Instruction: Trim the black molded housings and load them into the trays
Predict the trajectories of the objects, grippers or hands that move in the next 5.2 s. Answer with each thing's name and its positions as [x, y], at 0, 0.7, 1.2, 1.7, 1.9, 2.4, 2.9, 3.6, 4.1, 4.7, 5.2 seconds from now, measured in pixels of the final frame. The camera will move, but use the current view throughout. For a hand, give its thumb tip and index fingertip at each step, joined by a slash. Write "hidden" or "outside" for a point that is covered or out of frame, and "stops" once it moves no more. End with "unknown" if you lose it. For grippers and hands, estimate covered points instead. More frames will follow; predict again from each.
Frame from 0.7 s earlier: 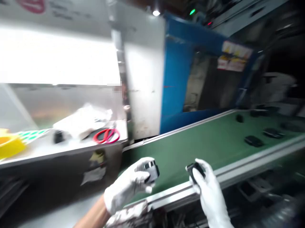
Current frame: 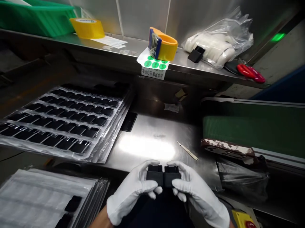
black molded housing: [155, 175] [148, 184] [148, 205] [147, 207] [138, 204] [145, 183] [146, 180] [149, 185] [144, 193] [148, 214] [144, 214]
black molded housing: [172, 176] [166, 185] [170, 207] [168, 212] [174, 210] [173, 189] [171, 185] [169, 156] stops
slim trimming knife: [188, 151] [188, 151] [188, 151] [188, 151] [188, 151] [188, 151] [188, 151] [183, 145] [187, 159] [182, 209] [177, 210]
left hand: [160, 186]/[161, 164] [156, 193]/[158, 172] [153, 201]/[157, 181] [153, 203]/[159, 191] [154, 213]/[148, 204] [154, 197]/[154, 182] [156, 190]/[156, 178] [147, 173]/[152, 174] [148, 225]/[156, 195] outside/[161, 213] outside/[160, 224]
right hand: [171, 184]/[169, 166] [163, 198]/[162, 171] [164, 209]/[163, 189] [166, 210]/[166, 192] [166, 222]/[170, 196] [163, 196]/[162, 181] [163, 190]/[163, 175] [181, 147]/[183, 145] [185, 160]/[180, 155] [157, 220]/[160, 195] [152, 219]/[159, 200]

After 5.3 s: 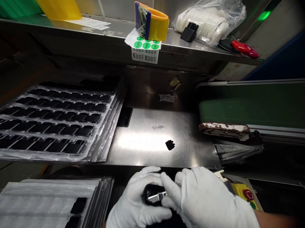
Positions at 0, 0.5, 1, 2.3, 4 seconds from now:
black molded housing: [153, 194] [157, 191] [159, 199] [152, 161] outside
slim trimming knife: [186, 185] [186, 180] [194, 176] [183, 141] hidden
left hand: [175, 222]/[171, 204] [173, 210]/[173, 195] outside/[168, 218] [155, 154]/[158, 160] outside
right hand: [164, 201]/[167, 183] [191, 184]/[180, 188] [191, 185]/[176, 189] [181, 143]/[182, 138] outside

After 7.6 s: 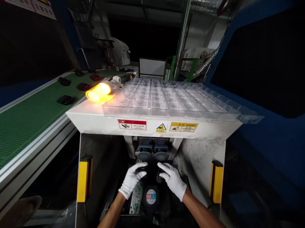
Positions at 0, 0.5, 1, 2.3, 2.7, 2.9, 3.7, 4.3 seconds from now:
left hand: [146, 172]/[146, 166] [147, 174]/[147, 167] [146, 175]/[146, 173] unknown
right hand: [162, 174]/[158, 165] [151, 163]/[149, 158] [134, 167]/[140, 171] unknown

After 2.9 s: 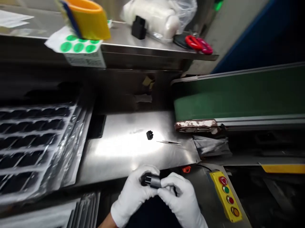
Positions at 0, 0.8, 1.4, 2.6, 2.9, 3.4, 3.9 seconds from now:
black molded housing: [152, 181] [142, 215] [157, 210] [147, 216] [147, 214] [143, 221] [149, 209]
left hand: [163, 190]/[157, 178] [152, 213]/[149, 208] outside/[157, 186] outside/[148, 195] outside/[149, 196] outside/[149, 223] outside/[153, 186]
right hand: [160, 191]/[159, 191] [157, 206]/[155, 211] outside outside outside outside [154, 221]/[165, 227]

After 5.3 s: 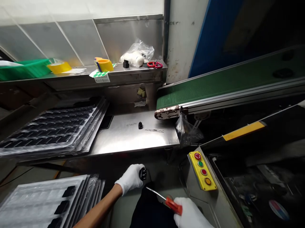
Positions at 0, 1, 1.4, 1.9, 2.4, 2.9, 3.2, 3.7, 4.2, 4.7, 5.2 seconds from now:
black molded housing: [143, 174] [142, 179] [140, 184] [138, 195] [143, 199] [142, 200] [141, 203] [138, 199] [138, 191] [145, 176] [120, 146]
orange air blow gun: [173, 205] [168, 201] [164, 201] [165, 216] [169, 222] [171, 221] [171, 216] [170, 215] [166, 218] [186, 195] [168, 153]
left hand: [144, 181]/[142, 179] [147, 184]/[144, 185] [147, 188]/[144, 188] [143, 199]/[140, 198] [147, 206]/[145, 204] [149, 203]/[149, 202] [149, 205]/[149, 204] [144, 202]/[146, 201] [137, 185]/[139, 182] [150, 174]/[152, 173] [116, 146]/[121, 147]
right hand: [179, 218]/[179, 218] [175, 213]/[171, 212] [174, 215]/[171, 212] [175, 227]/[172, 223] outside outside [175, 223]/[178, 224] [171, 224]/[177, 225] outside/[170, 223] [181, 199]/[180, 196] [165, 150]/[165, 151]

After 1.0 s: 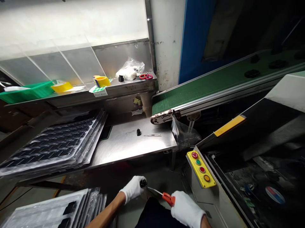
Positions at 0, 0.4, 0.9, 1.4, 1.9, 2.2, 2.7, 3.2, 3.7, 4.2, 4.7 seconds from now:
black molded housing: [143, 183] [142, 188] [141, 199] [146, 204] [145, 205] [144, 207] [140, 204] [140, 196] [146, 179] [119, 150] [111, 139]
orange air blow gun: [168, 198] [164, 198] [166, 212] [170, 218] [172, 217] [171, 212] [171, 212] [168, 216] [186, 193] [168, 156] [158, 151]
left hand: [148, 187]/[145, 188] [148, 191]/[146, 191] [145, 203]/[143, 203] [150, 210]/[148, 209] [152, 207]/[152, 206] [152, 208]/[152, 207] [147, 206]/[148, 205] [139, 190]/[140, 187] [150, 176]/[152, 176] [116, 150]/[121, 151] [107, 136]/[116, 139]
right hand: [175, 210]/[172, 210] [175, 212]/[171, 210] [177, 224]/[174, 220] outside outside/[180, 226] [177, 221]/[180, 221] [173, 222]/[179, 223] outside/[174, 223] [182, 197]/[182, 195] [165, 153]/[165, 154] [114, 149]/[122, 135]

